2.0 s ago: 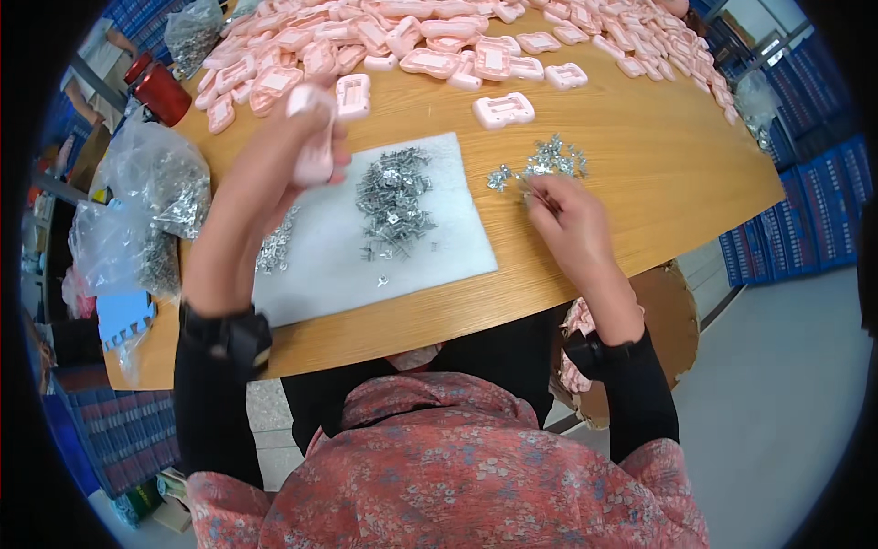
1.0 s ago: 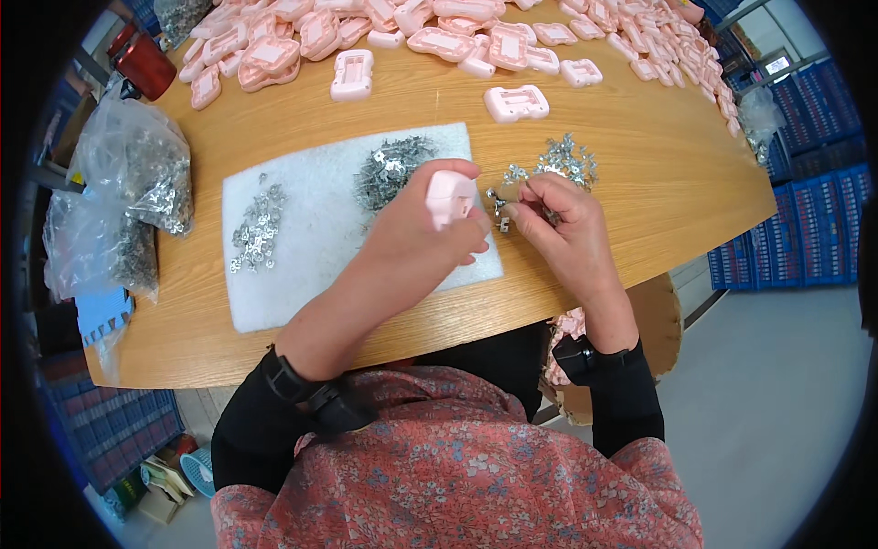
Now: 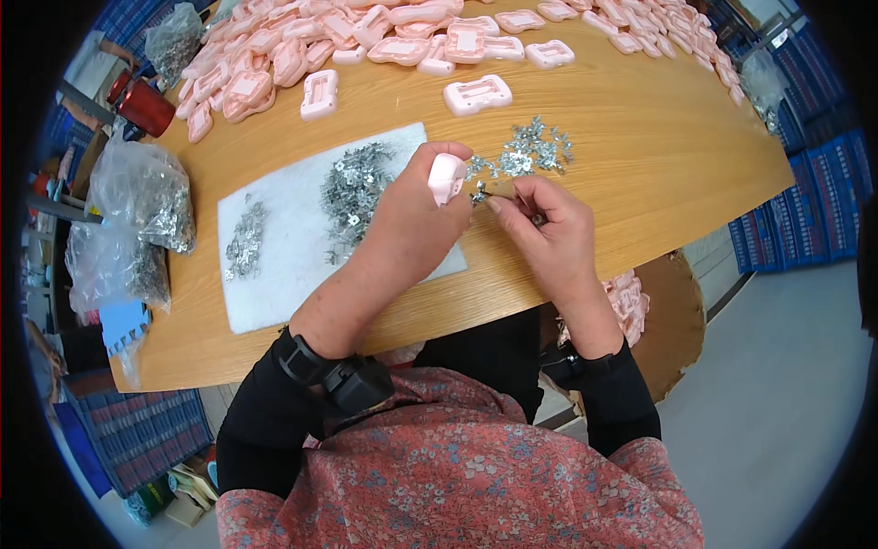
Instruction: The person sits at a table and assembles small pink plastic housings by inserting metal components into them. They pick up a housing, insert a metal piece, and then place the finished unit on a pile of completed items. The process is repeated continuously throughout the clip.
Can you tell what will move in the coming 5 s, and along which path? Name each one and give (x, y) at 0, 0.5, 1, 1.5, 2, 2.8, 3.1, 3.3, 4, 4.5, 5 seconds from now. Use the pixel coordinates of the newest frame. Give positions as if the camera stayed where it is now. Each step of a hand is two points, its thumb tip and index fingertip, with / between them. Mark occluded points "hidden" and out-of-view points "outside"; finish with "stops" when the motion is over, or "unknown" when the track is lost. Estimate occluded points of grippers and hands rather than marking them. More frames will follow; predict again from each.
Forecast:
pink plastic housing: (446, 180) (459, 184) (430, 163) (406, 210) (408, 234) (331, 211) (333, 244) (342, 293) (341, 288) (353, 287) (358, 292)
small metal screwdriver: (519, 207) (536, 190) (537, 242) (520, 231) (488, 204) (416, 218) (415, 233) (429, 298) (417, 250) (379, 255) (392, 257)
left hand: (459, 199)/(460, 157) (480, 203)/(483, 165) (456, 180)/(454, 137) (442, 208)/(434, 163) (437, 226)/(432, 181) (267, 182)/(318, 147) (261, 210)/(309, 177) (315, 218)/(365, 203) (303, 238)/(366, 227) (316, 238)/(376, 232) (320, 239)/(380, 228)
right hand: (499, 208)/(509, 198) (509, 194)/(506, 204) (502, 244)/(503, 233) (483, 229)/(487, 220) (457, 228)/(450, 223) (394, 249)/(384, 243) (397, 272)/(394, 272) (412, 321)/(403, 307) (390, 257)/(392, 248) (366, 265)/(370, 254) (364, 261)/(369, 244)

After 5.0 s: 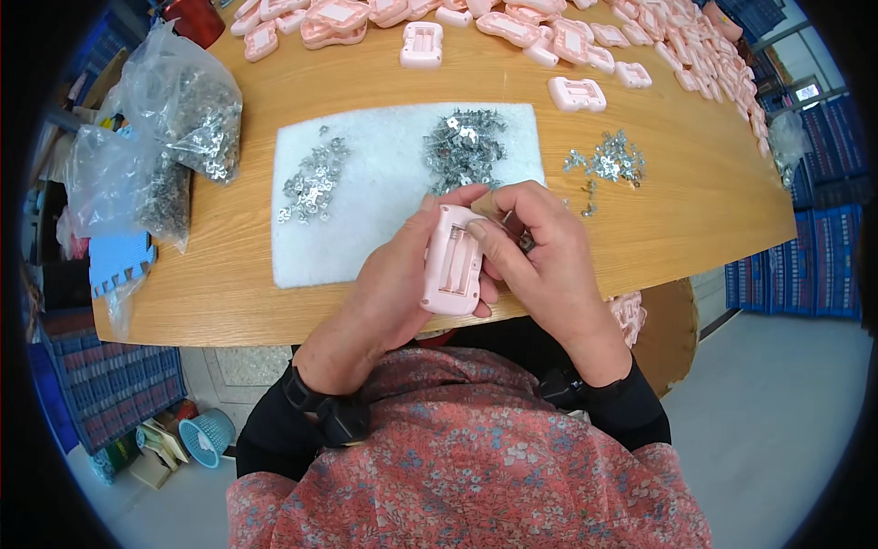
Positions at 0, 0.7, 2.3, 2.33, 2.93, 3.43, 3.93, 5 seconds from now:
pink plastic housing: (454, 259) (465, 266) (457, 232) (461, 234) (439, 313) (358, 286) (381, 235) (401, 256)
small metal screwdriver: (513, 231) (523, 232) (533, 263) (530, 263) (509, 269) (444, 204) (442, 241) (435, 214)
left hand: (428, 194)/(485, 198) (449, 227)/(467, 204) (440, 219)/(456, 178) (442, 222)/(457, 181) (453, 300)/(479, 265) (337, 242)/(404, 243) (399, 221)/(408, 179) (366, 202)/(432, 215)
right hand: (481, 228)/(488, 212) (483, 233)/(487, 224) (483, 304)/(509, 241) (483, 302)/(508, 241) (495, 296)/(490, 258) (453, 208)/(452, 199) (444, 229)/(440, 214) (418, 230)/(429, 216)

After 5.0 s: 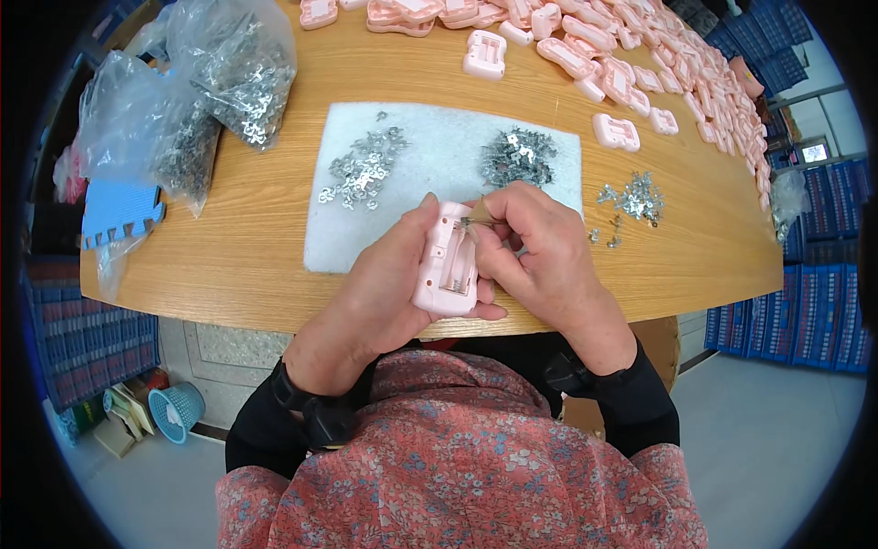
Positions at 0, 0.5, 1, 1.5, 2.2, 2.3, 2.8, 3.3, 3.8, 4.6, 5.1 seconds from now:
pink plastic housing: (449, 259) (460, 260) (479, 271) (442, 256) (408, 252) (395, 244) (419, 248) (369, 241) (361, 240) (311, 238) (313, 244)
small metal screwdriver: (494, 224) (520, 232) (529, 219) (538, 231) (568, 245) (547, 260) (537, 247) (509, 253) (515, 258) (512, 208) (375, 198)
left hand: (421, 199)/(487, 224) (442, 197)/(490, 203) (470, 248)/(489, 208) (456, 221)/(498, 220) (420, 207)/(476, 219) (408, 201)/(459, 203) (424, 218)/(433, 184) (383, 218)/(403, 185) (378, 221)/(390, 188) (307, 210)/(318, 179) (315, 227)/(326, 192)
right hand: (474, 236)/(488, 225) (483, 231)/(489, 227) (499, 234)/(497, 240) (494, 242)/(494, 211) (529, 243)/(526, 233) (516, 255)/(515, 242) (508, 247)/(515, 234) (494, 258)/(500, 246) (513, 258)/(519, 249) (489, 211)/(492, 198) (382, 217)/(388, 205)

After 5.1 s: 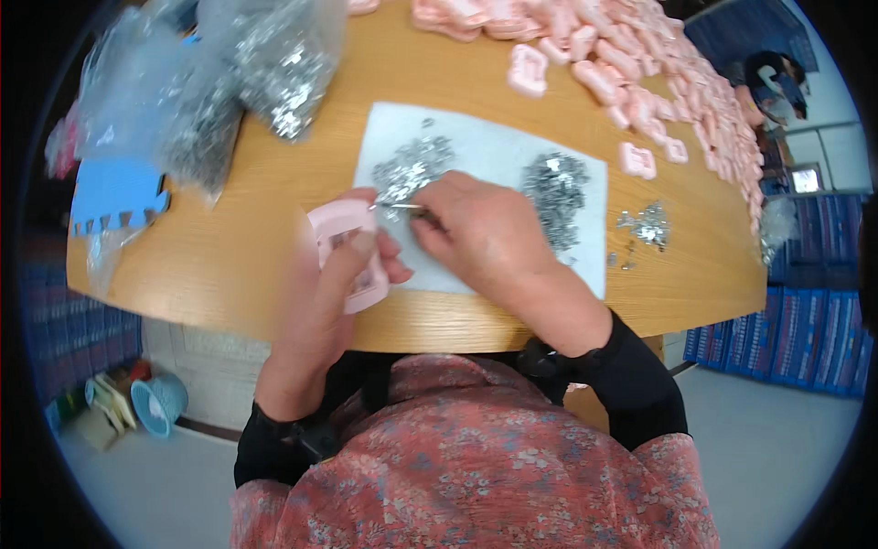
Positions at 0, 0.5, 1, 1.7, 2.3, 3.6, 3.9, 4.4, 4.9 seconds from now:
pink plastic housing: (348, 255) (333, 246) (458, 264) (471, 277) (470, 273) (465, 303) (465, 299) (496, 320) (637, 356)
small metal screwdriver: (412, 209) (414, 205) (552, 243) (537, 246) (543, 250) (553, 255) (558, 256) (575, 288) hidden
left hand: (356, 238)/(361, 198) (340, 221)/(345, 187) (428, 210)/(476, 206) (456, 224)/(502, 227) (451, 219)/(497, 221) (481, 256)/(520, 275) (473, 250)/(520, 269) (507, 269)/(551, 288) (576, 244)/(576, 226)
right hand: (418, 229)/(424, 217) (431, 238)/(436, 229) (534, 249)/(530, 240) (516, 260)/(526, 250) (518, 254)/(524, 238) (512, 277)/(499, 260) (525, 271)/(509, 245) (547, 301)/(528, 280) (656, 360)/(650, 355)

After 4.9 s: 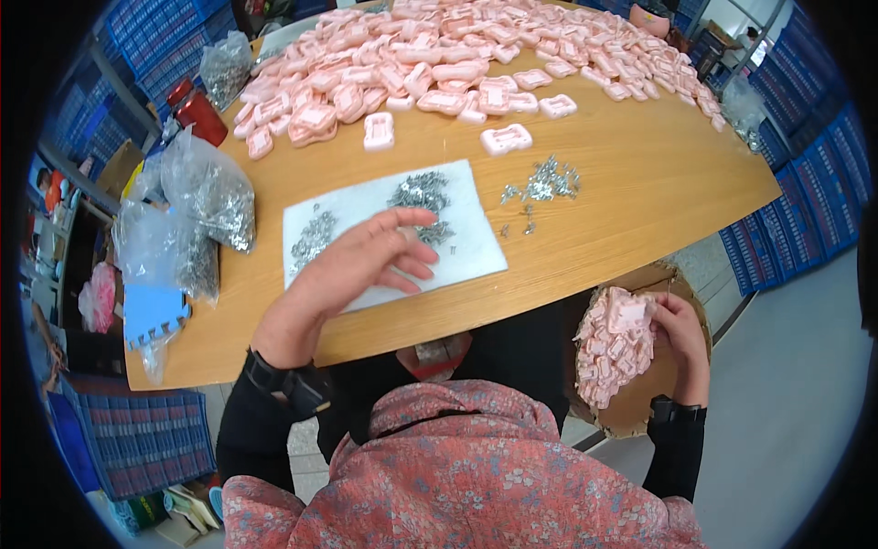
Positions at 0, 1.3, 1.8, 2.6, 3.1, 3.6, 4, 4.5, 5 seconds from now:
pink plastic housing: (630, 313) (466, 178) (385, 266) (397, 266) (391, 277) (404, 288) (402, 289) (415, 290) (380, 277)
small metal screwdriver: hidden (583, 154) (437, 264) (454, 252) (443, 229) (409, 248) (436, 247) (436, 233) (434, 265)
left hand: (408, 233)/(428, 221) (494, 187)/(481, 150) (411, 276)/(389, 228) (425, 281)/(421, 236) (366, 241)/(411, 231) (383, 248)/(425, 253) (379, 244)/(425, 249) (401, 277)/(410, 248) (373, 244)/(412, 243)
right hand: (650, 307)/(645, 305) (577, 166)/(583, 168) (445, 276)/(459, 277) (439, 278)/(448, 282) (425, 248)/(426, 244) (412, 259)/(414, 247) (411, 253)/(413, 251) (416, 248)/(417, 253) (421, 267)/(408, 254)

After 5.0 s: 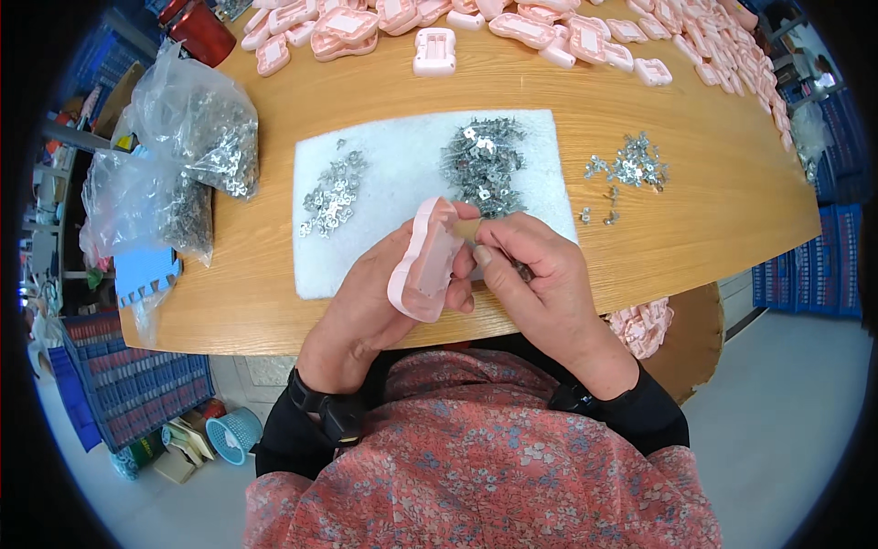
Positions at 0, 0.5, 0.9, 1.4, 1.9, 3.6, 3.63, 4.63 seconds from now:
pink plastic housing: (427, 259) (476, 243) (453, 304) (435, 257) (436, 261) (462, 299) (461, 297) (420, 282)
small metal screwdriver: (505, 258) (544, 283) (577, 252) (556, 227) (555, 229) (509, 237) (509, 238) (507, 220)
left hand: (424, 217)/(473, 214) (428, 235)/(453, 202) (463, 291)/(491, 278) (413, 208)/(473, 205) (407, 210)/(470, 207) (454, 276)/(465, 242) (455, 275)/(467, 239) (418, 242)/(477, 241)
right hand: (486, 256)/(471, 237) (497, 299)/(500, 252) (538, 260)/(544, 239) (533, 233)/(534, 223) (521, 241)/(526, 232) (474, 260)/(479, 256) (474, 260)/(479, 255) (461, 257)/(461, 233)

